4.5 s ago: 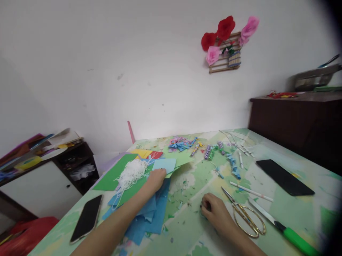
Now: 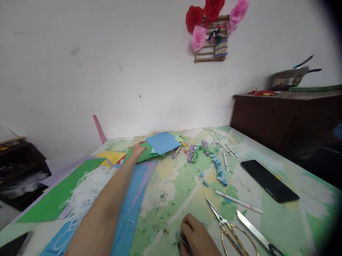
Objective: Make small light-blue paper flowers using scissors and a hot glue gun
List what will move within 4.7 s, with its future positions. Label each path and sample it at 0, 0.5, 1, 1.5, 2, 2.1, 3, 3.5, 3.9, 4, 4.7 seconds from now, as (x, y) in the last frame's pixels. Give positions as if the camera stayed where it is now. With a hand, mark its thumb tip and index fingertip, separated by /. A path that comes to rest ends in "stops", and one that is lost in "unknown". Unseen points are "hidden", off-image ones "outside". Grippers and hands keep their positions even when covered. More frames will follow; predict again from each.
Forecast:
light-blue paper strip: hidden (194, 220) (185, 241) outside outside (192, 251) outside outside outside outside outside
left hand: (147, 150)/(147, 143) (162, 193)/(166, 183) (184, 233)/(183, 229) outside/(185, 246) (180, 253)/(181, 238) (175, 246)/(177, 232) outside outside (152, 249)/(160, 239) outside/(172, 243) outside
right hand: (186, 243)/(180, 239) (188, 215)/(187, 216) (189, 251)/(190, 235) outside outside outside outside outside outside outside outside

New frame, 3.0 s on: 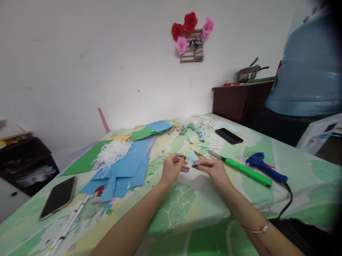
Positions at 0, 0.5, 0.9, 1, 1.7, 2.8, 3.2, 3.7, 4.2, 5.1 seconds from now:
light-blue paper strip: (192, 157) (212, 150) (201, 152) (199, 152) (190, 161) (191, 160) (191, 160) (191, 161) (191, 161) (187, 159)
left hand: (187, 158)/(186, 158) (212, 199)/(217, 188) (161, 165)/(164, 165) (169, 164)/(172, 162) (192, 170)/(190, 169) (194, 171)/(191, 170) (193, 170)/(190, 171) (192, 172)/(188, 172) (191, 171)/(188, 172) (186, 170)/(182, 167)
right hand: (197, 167)/(195, 164) (211, 157)/(213, 155) (202, 158)/(203, 159) (200, 161)/(200, 161) (193, 171)/(194, 169) (194, 171)/(196, 171) (194, 171)/(197, 171) (193, 172)/(198, 171) (193, 172)/(197, 171) (203, 165)/(202, 164)

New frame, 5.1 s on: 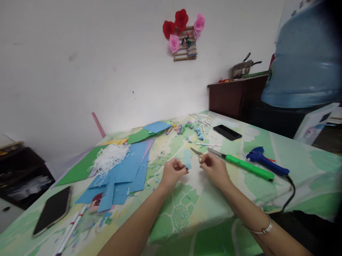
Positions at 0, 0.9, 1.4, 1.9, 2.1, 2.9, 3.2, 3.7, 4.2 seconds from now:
light-blue paper strip: (187, 159) (185, 162) (190, 160) (181, 151) (178, 150) (184, 153) (184, 153) (184, 177) (184, 177)
gold-handled scissors: (200, 155) (204, 159) (198, 160) (199, 161) (196, 167) (192, 170) (192, 170) (194, 167) (196, 161)
left hand: (187, 170)/(182, 168) (183, 173)/(183, 170) (189, 170)/(188, 167) (181, 159)/(180, 161) (177, 157)/(176, 158) (181, 162)/(180, 162) (181, 162)/(180, 162) (180, 162)/(181, 163) (183, 163)/(182, 162)
right hand: (203, 164)/(202, 164) (201, 162)/(202, 161) (189, 166)/(196, 163) (192, 160)/(192, 165) (190, 167)/(189, 173) (188, 174)/(192, 181) (187, 174)/(195, 182) (189, 169)/(197, 177) (193, 164)/(196, 162)

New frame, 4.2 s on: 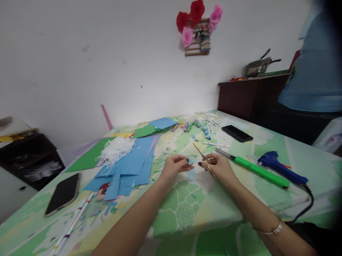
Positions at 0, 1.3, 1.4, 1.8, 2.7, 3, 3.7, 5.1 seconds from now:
small folded light-blue paper piece: (190, 162) (200, 169) (198, 167) (197, 169) (188, 160) (188, 159) (189, 160) (186, 158)
gold-handled scissors: (205, 160) (205, 158) (205, 158) (202, 160) (200, 166) stops
left hand: (191, 160)/(190, 160) (200, 170)/(200, 169) (199, 168)/(199, 168) (200, 170)/(195, 165) (189, 158)/(188, 156) (189, 159)/(188, 157) (190, 160)/(189, 158) (187, 158)/(186, 156)
right hand: (200, 163)/(203, 161) (201, 165)/(200, 159) (201, 165)/(201, 158) (197, 168)/(201, 161) (195, 172)/(200, 171) stops

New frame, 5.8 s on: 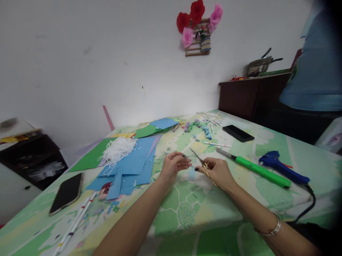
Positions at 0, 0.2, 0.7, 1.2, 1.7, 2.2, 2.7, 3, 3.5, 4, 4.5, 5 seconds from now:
left hand: (186, 156)/(184, 156) (188, 156)/(184, 156) (192, 160)/(189, 158) (192, 160)/(191, 159) (192, 160)/(191, 159) (189, 158)/(188, 156) (188, 157)/(187, 156) (186, 157)/(186, 155) stops

